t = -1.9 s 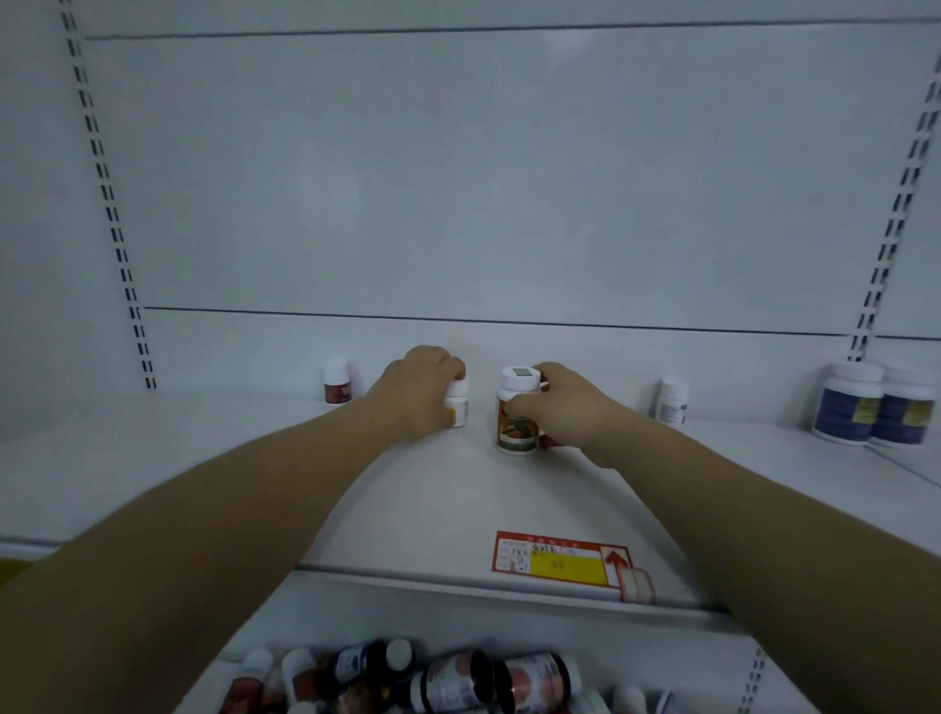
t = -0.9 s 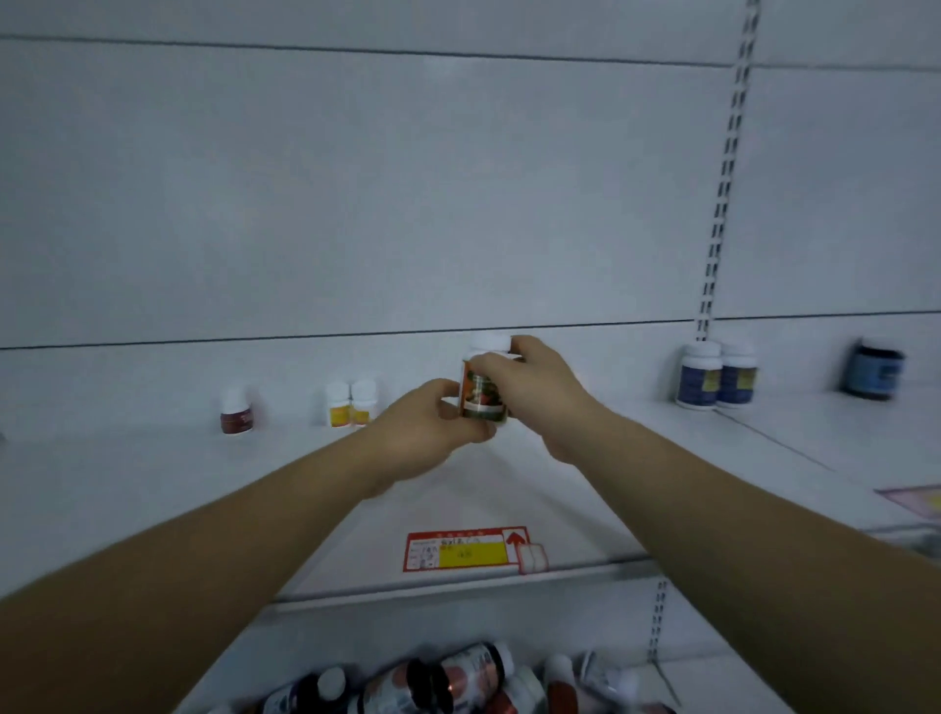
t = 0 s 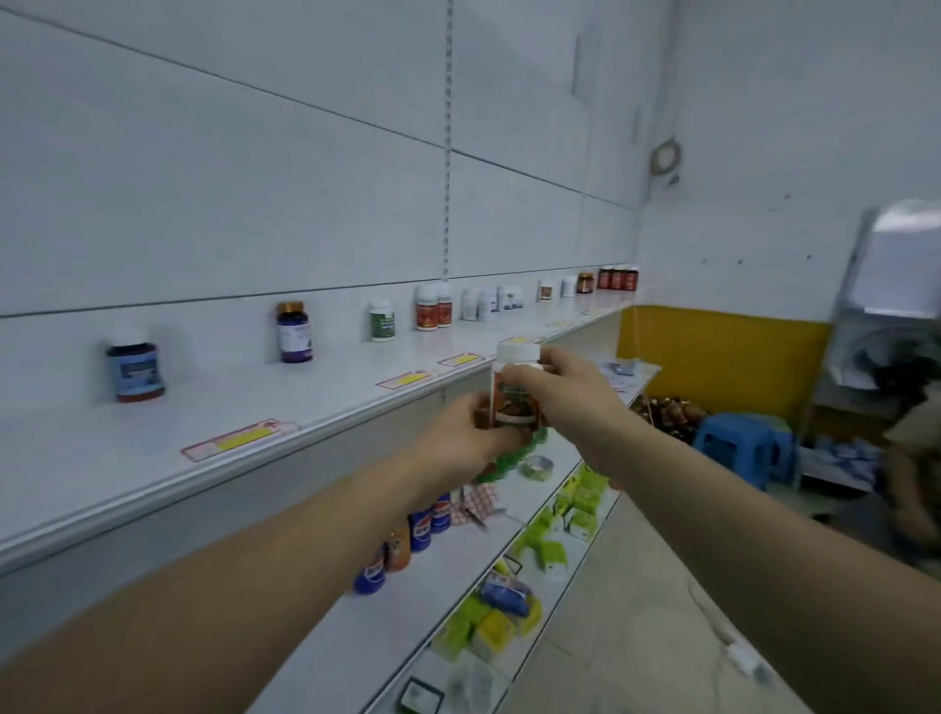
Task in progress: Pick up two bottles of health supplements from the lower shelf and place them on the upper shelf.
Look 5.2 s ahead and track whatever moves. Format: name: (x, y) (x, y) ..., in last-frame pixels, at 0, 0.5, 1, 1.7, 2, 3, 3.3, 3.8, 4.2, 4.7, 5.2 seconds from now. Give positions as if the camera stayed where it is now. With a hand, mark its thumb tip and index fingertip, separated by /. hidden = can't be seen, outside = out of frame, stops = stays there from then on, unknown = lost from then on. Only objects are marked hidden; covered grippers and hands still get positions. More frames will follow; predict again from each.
white bottle with orange and green label: (516, 386) (618, 323) (632, 301) (569, 294) (557, 292) stops
left hand: (530, 434)/(531, 412) (626, 340)/(616, 330) (638, 316)/(635, 308) (577, 307)/(555, 306) (573, 307)/(551, 305) (574, 314)/(550, 303) (594, 382)/(565, 377) (527, 568)/(479, 593) outside outside outside
right hand: (497, 362)/(507, 356) (610, 308)/(613, 310) (627, 290)/(627, 292) (568, 289)/(565, 286) (557, 290)/(552, 289) (558, 288)/(536, 275) (587, 341)/(549, 325) (473, 572)/(392, 569) outside outside outside

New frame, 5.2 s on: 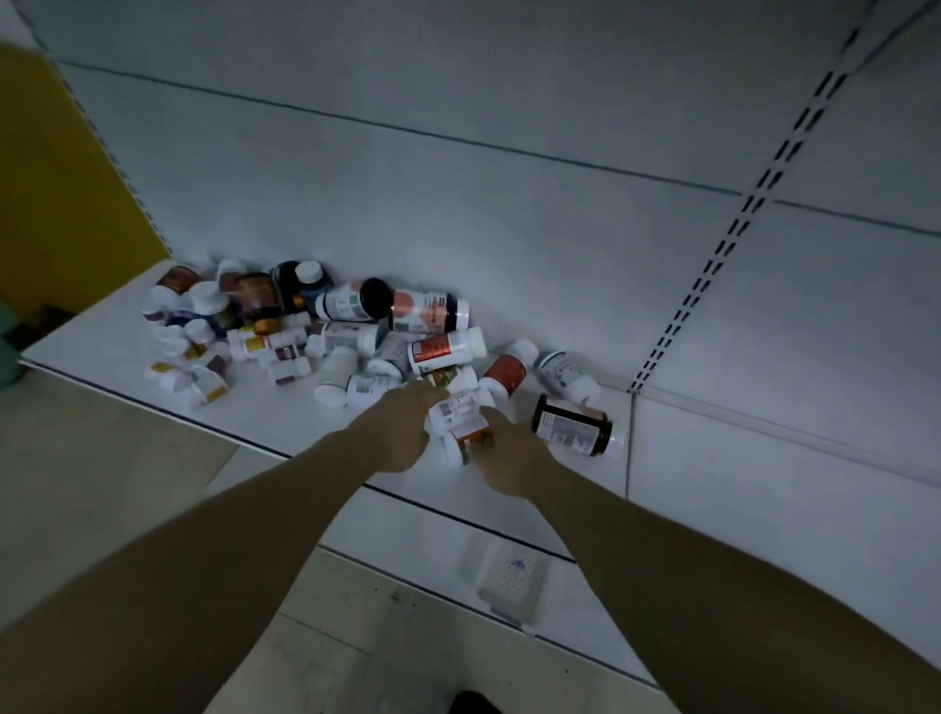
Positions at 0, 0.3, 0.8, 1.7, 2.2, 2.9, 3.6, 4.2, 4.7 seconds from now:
white bottle with gold and blue label: (460, 408) (472, 411) (440, 404) hidden hidden hidden hidden hidden hidden
white bottle with orange and green label: (468, 440) (506, 431) (526, 445) hidden hidden hidden hidden hidden hidden
left hand: (424, 432)/(442, 385) (454, 423)/(462, 390) (423, 400)/(449, 388) unknown
right hand: (476, 440)/(481, 410) (456, 441)/(483, 421) (492, 453)/(510, 421) unknown

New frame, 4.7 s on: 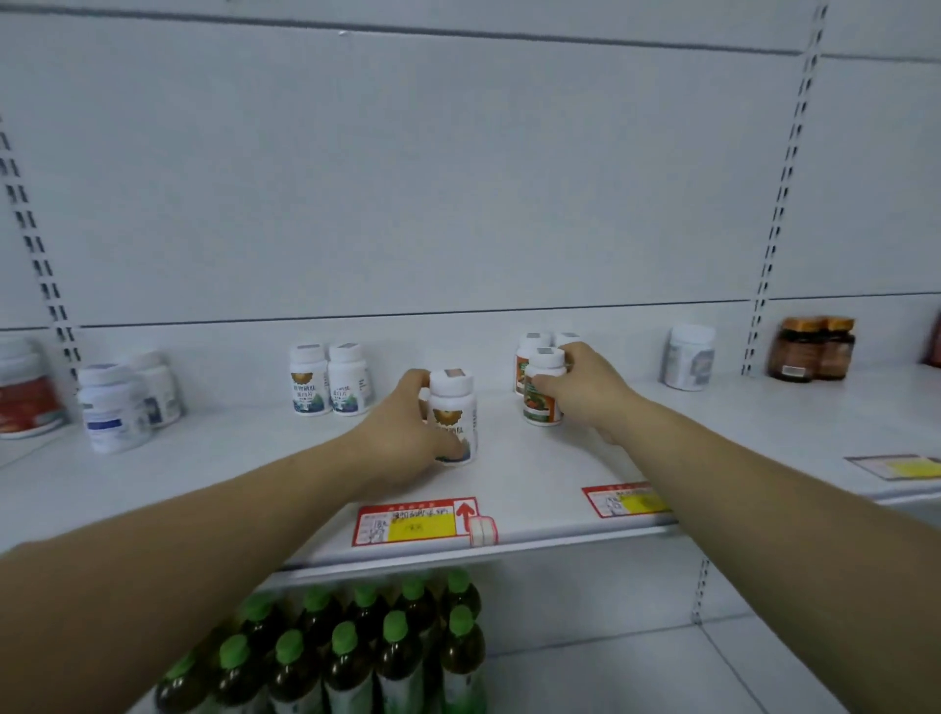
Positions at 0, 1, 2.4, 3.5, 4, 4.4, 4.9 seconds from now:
white bottle with gold and blue label: (451, 417) (284, 410) hidden hidden hidden hidden hidden
left hand: (468, 446)/(448, 381) (295, 440)/(281, 383) outside outside outside outside outside
right hand: (531, 374)/(537, 362) (345, 444)/(379, 419) outside outside outside outside outside

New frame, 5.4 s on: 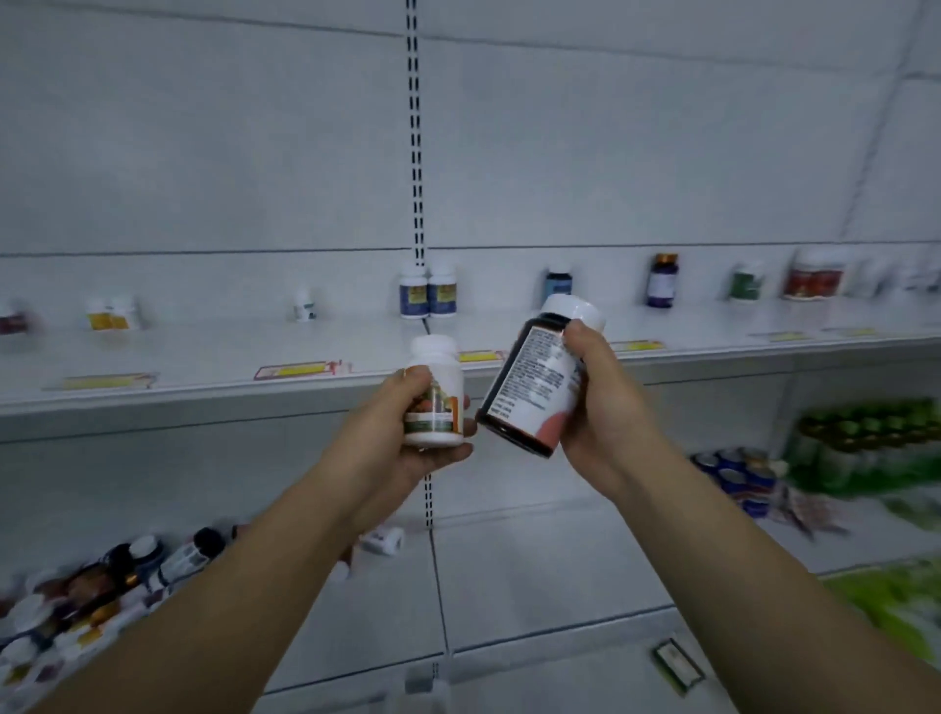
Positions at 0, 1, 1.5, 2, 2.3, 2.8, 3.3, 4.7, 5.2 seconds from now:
white bottle with orange and green label: (434, 392) outside outside outside outside outside outside hidden hidden
dark bottle with pink label and white cap: (540, 377) outside outside outside outside outside outside outside outside
left hand: (425, 369)/(451, 377) outside outside outside outside outside outside outside outside
right hand: (555, 332)/(535, 335) outside outside outside outside outside outside outside outside

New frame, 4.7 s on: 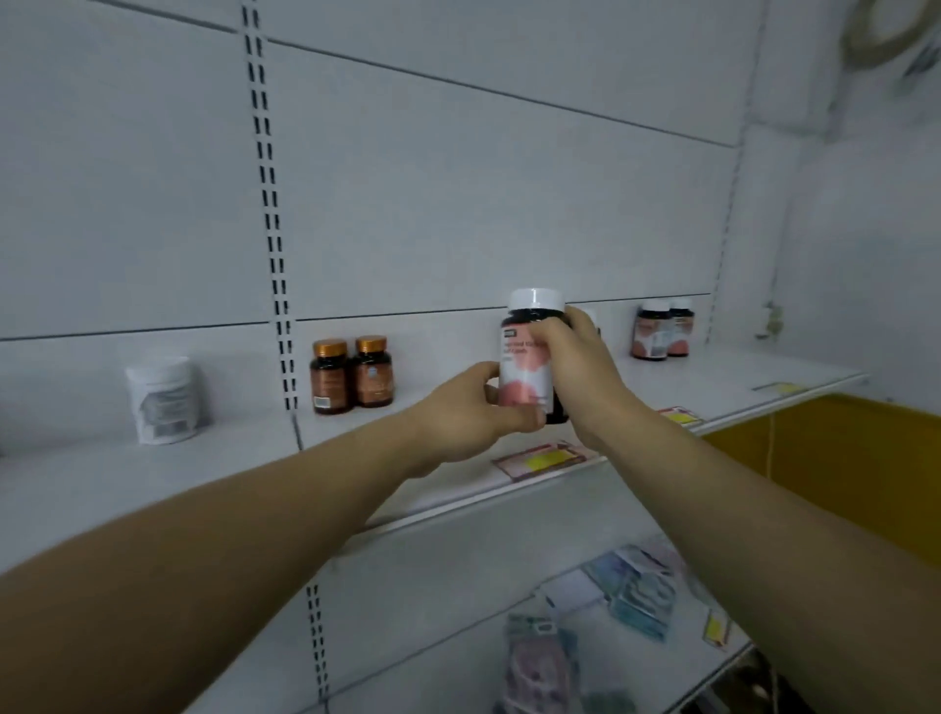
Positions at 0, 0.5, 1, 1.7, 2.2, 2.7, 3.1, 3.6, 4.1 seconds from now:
dark bottle with pink label and white cap: (532, 356) (733, 340) (734, 341) (712, 331) (737, 340) hidden hidden hidden hidden
left hand: (543, 418)/(534, 376) (726, 390)/(677, 353) (721, 375)/(670, 367) (718, 382)/(665, 371) (723, 348)/(677, 328) (472, 418)/(404, 362) unknown
right hand: (529, 329)/(531, 312) (704, 320)/(718, 306) (711, 333)/(714, 310) (689, 342)/(683, 318) (683, 301)/(681, 273) (421, 289)/(390, 249) unknown

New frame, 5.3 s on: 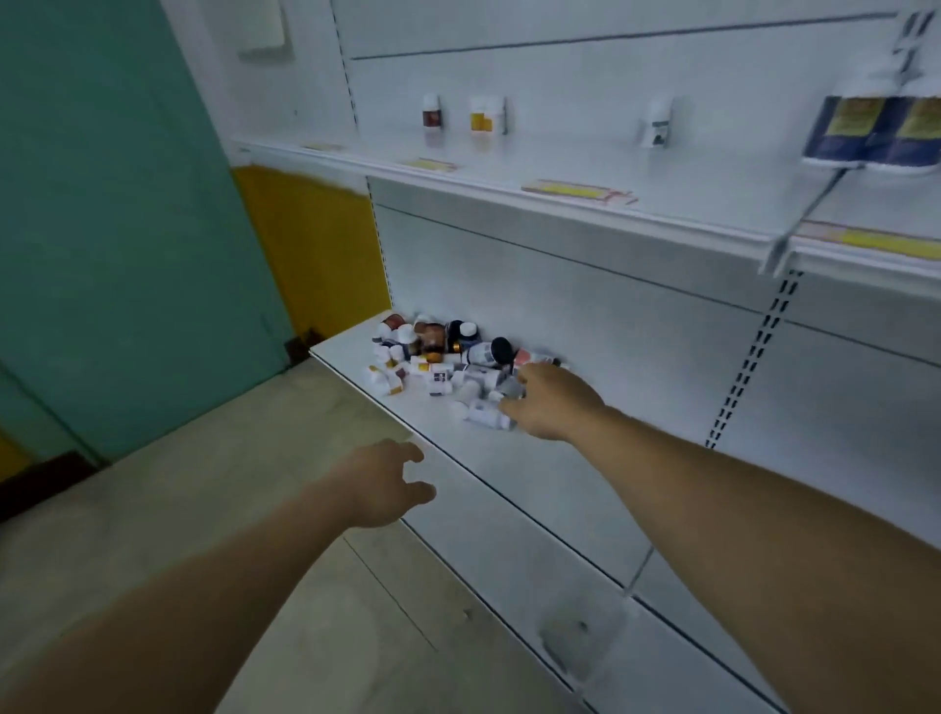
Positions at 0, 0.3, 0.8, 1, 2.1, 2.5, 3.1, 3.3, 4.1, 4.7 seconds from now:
small white bottle with yellow label: hidden hidden (363, 366) (370, 376) (292, 133) (354, 117) (416, 121) (441, 119) (464, 114) (393, 96)
small white bottle with yellow label: hidden hidden (379, 380) (386, 390) (333, 112) (400, 97) (452, 123) (470, 118) (477, 115) (404, 102)
left hand: (437, 481)/(422, 447) (354, 397)/(353, 379) (355, 369)/(367, 349) (364, 378)/(377, 361) (305, 145)/(297, 91) (364, 139)/(365, 82) (420, 138)/(425, 104) (443, 133)/(450, 104) (459, 124)/(467, 103) (338, 142)/(358, 116)
right hand: (496, 398)/(519, 391) (411, 353)/(431, 351) (382, 376)/(389, 364) (389, 390)/(390, 375) (353, 105)/(331, 66) (404, 87)/(406, 55) (445, 128)/(459, 101) (466, 122)/(479, 97) (469, 108)/(500, 83) (373, 113)/(407, 89)

